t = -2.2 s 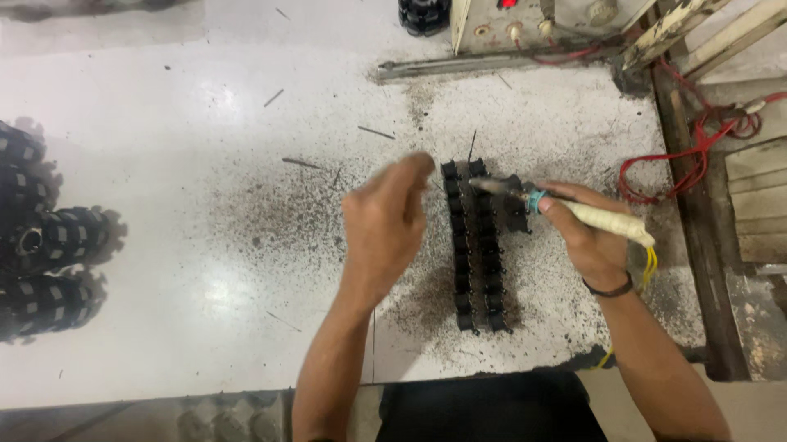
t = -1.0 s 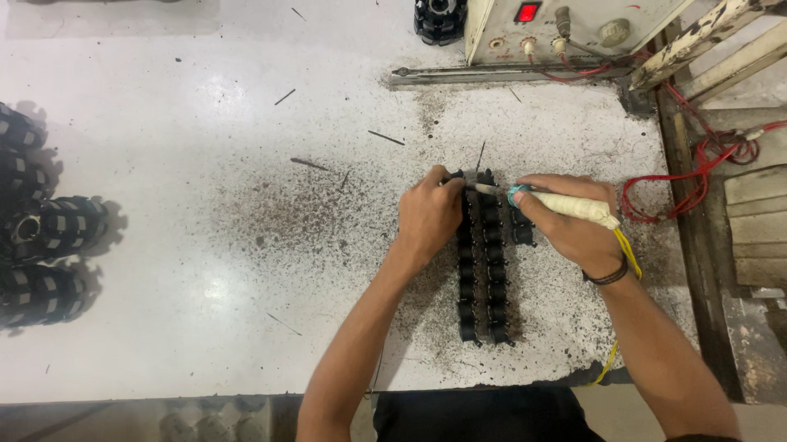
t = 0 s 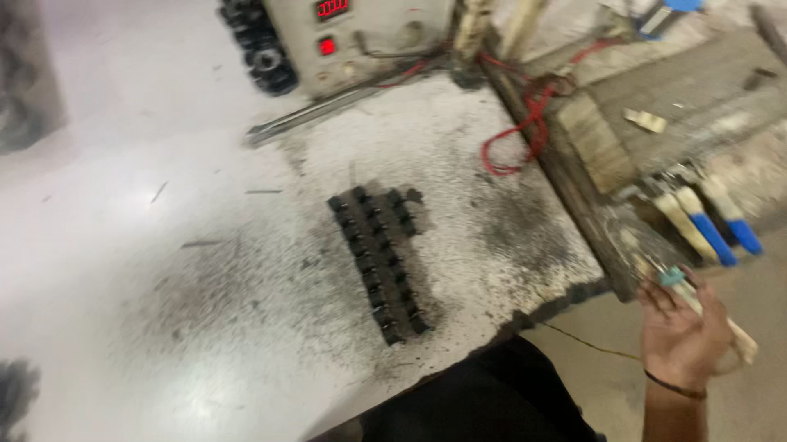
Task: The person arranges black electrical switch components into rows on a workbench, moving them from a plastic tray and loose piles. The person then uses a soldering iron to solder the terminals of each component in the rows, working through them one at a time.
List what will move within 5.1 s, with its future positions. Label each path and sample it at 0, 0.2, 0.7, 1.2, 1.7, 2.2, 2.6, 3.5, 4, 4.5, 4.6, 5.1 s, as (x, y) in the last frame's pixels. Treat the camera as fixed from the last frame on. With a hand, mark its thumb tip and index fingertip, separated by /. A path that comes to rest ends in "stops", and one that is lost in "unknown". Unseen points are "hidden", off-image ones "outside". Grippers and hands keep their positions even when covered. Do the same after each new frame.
soldering iron with blue collar and yellow cord: (686, 296) (697, 280) (644, 235) stops
soldering iron with cream handle and green cord: (674, 211) (674, 211) (674, 211) (558, 235) (427, 261) (417, 184) (406, 196) (404, 197) (406, 196) (405, 196) (414, 188) (412, 213)
thin solder wire: (335, 368) (343, 367) (364, 364) (452, 331) (454, 277) (292, 339) (329, 350) (338, 358) (343, 359) (344, 359) (340, 358) (343, 365)
right hand: (705, 288)/(675, 269) (715, 273)/(683, 257) (640, 260)/(651, 251) (655, 287)/(674, 277) (458, 363)/(460, 327) (428, 186)/(413, 176) (416, 198)/(403, 187) (416, 197)/(403, 186) (415, 195)/(402, 185) (417, 195)/(404, 184) (425, 191)/(413, 179) (421, 217)/(409, 203)

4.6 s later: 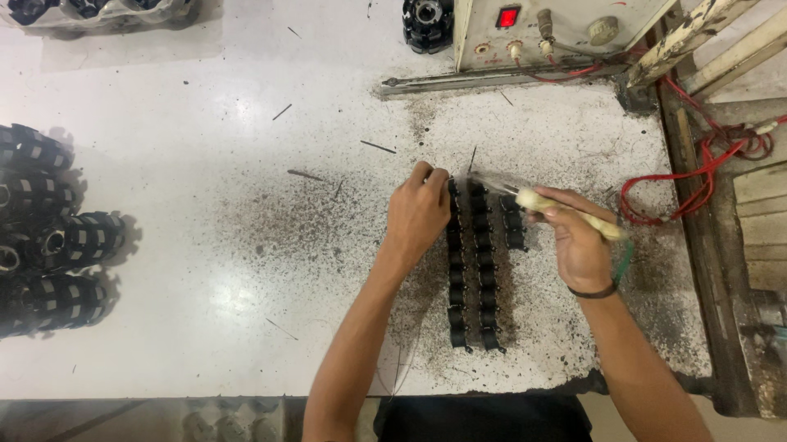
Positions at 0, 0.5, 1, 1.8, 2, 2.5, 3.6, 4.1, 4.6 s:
soldering iron with cream handle and green cord: (539, 203) (525, 228) (523, 227) (524, 228) (523, 226) (537, 247) (533, 249) (530, 247) (554, 223)
left hand: (442, 183)/(442, 179) (444, 203)/(450, 198) (445, 205)/(448, 204) (444, 207)/(449, 199) (445, 208)/(449, 199) (436, 219)/(445, 209) (449, 226)/(453, 218) (447, 224)/(452, 218) (438, 217)/(455, 212)
right hand: (550, 211)/(543, 194) (534, 235)/(527, 216) (540, 232)/(529, 217) (538, 232)/(529, 216) (537, 233)/(528, 216) (552, 253)/(543, 234) (543, 261)/(535, 241) (546, 260)/(535, 239) (570, 232)/(556, 215)

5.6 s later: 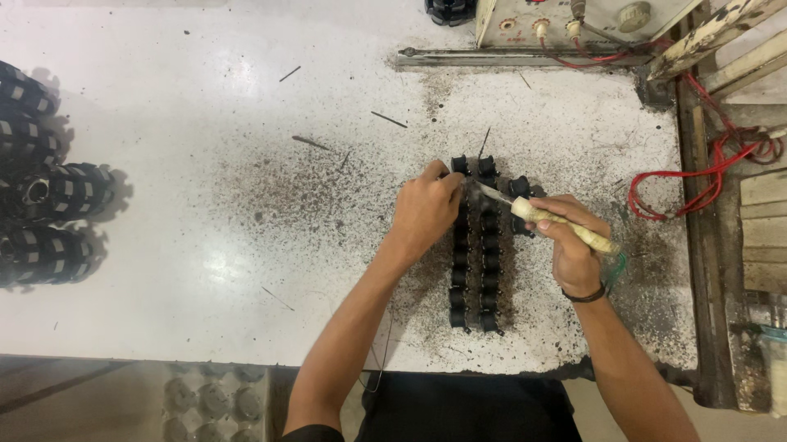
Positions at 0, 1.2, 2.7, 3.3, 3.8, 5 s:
soldering iron with cream handle and green cord: (534, 214) (535, 261) (537, 286) (530, 288) (539, 282) (533, 305)
thin solder wire: (390, 319) (386, 337) (461, 241) (461, 241) (460, 242) (464, 258)
left hand: (455, 186)/(458, 180) (458, 225)/(463, 220) (452, 245)/(458, 238) (454, 244)/(461, 237) (453, 246)/(459, 242) (454, 265)/(461, 258)
right hand: (547, 223)/(538, 203) (546, 270)/(539, 251) (552, 303)/(542, 278) (545, 298)/(536, 276) (549, 298)/(540, 275) (549, 320)/(540, 295)

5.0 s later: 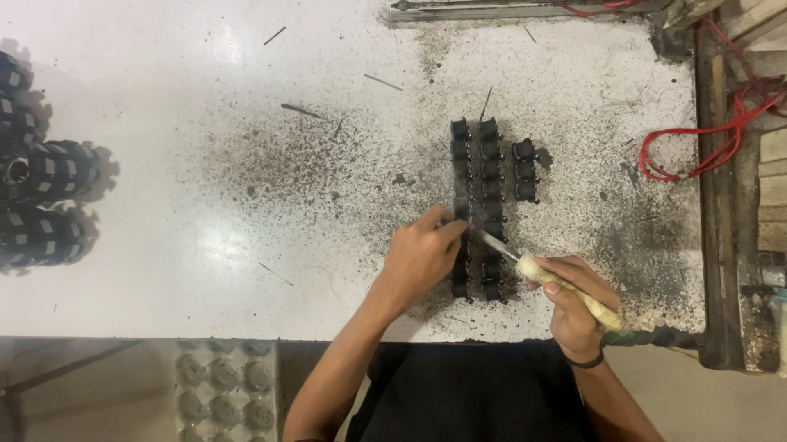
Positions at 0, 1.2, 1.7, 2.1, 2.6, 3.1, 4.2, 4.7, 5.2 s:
soldering iron with cream handle and green cord: (537, 271) (536, 270) (549, 294) (541, 292) (539, 295) (543, 289) (541, 311) (549, 309) (541, 315)
thin solder wire: (466, 226) (468, 225) (464, 242) (467, 243) (464, 244) (466, 241) (465, 268) stops
left hand: (456, 233)/(463, 226) (456, 229)/(459, 224) (447, 248)/(454, 238) (456, 255)/(461, 245) (456, 253)/(462, 244) (455, 251)/(460, 243) (453, 281)/(460, 267) stops
right hand: (554, 286)/(544, 261) (554, 284)/(544, 260) (567, 303)/(562, 279) (557, 304)/(547, 280) (557, 306)/(551, 282) (554, 307)/(546, 280) (559, 323)/(547, 298) stops

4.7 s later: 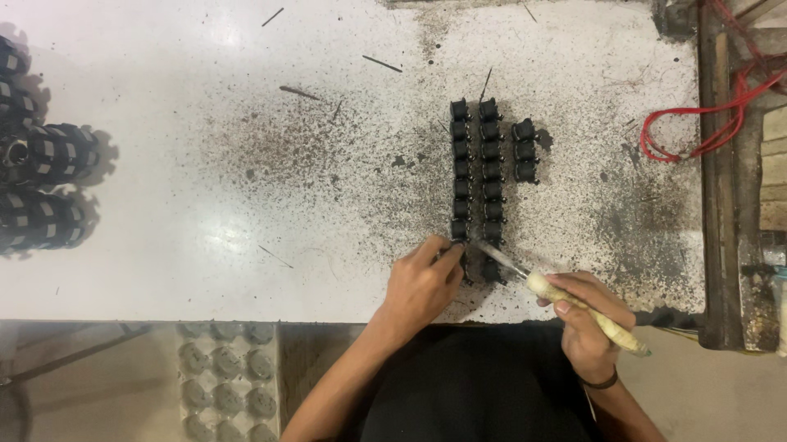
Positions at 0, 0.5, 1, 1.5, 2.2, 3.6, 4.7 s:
soldering iron with cream handle and green cord: (548, 290) (540, 295) (547, 320) (542, 315) (538, 321) (571, 319) (606, 320)
thin solder wire: (464, 247) (467, 248) (462, 273) (465, 272) (463, 273) (494, 275) (494, 276)
left hand: (453, 262)/(459, 247) (455, 257)/(460, 246) (452, 287)/(459, 273) (455, 287)/(460, 274) (451, 282)/(458, 271) (485, 296)/(492, 274) (474, 291)/(492, 273)
right hand: (557, 306)/(549, 280) (556, 307)/(548, 282) (563, 338)/(554, 310) (559, 330)/(547, 303) (555, 333)/(547, 307) (593, 335)/(578, 312) (618, 342)/(613, 318)

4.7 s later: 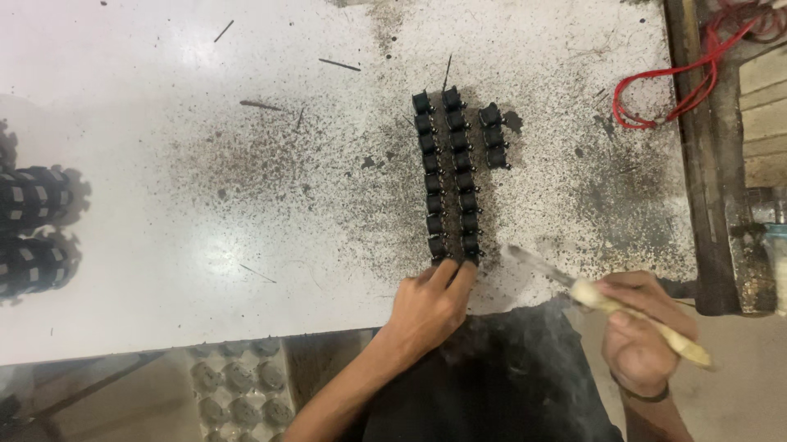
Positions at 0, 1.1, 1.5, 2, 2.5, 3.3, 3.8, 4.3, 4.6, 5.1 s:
soldering iron with cream handle and green cord: (595, 298) (553, 291) (555, 289) (553, 288) (568, 258) (556, 263) (553, 262) (552, 265) (552, 263) (556, 281)
thin solder wire: (475, 266) (476, 242) (476, 242) (477, 240) (480, 197) (475, 219) (477, 221) (473, 220) (476, 216) (475, 240)
left hand: (457, 284)/(471, 264) (464, 260)/(472, 242) (462, 260)/(470, 242) (464, 252)/(472, 236) (454, 215)/(472, 192) (464, 232)/(471, 219) (459, 232)/(467, 221) (462, 232)/(470, 219) (465, 228)/(470, 215) (464, 254)/(471, 239)
right hand: (609, 319)/(601, 295) (572, 303)/(562, 279) (573, 301)/(566, 276) (572, 300)/(564, 277) (594, 266)/(581, 248) (578, 268)/(569, 258) (576, 269)/(565, 257) (578, 270)/(570, 257) (574, 270)/(565, 257) (582, 290)/(570, 275)

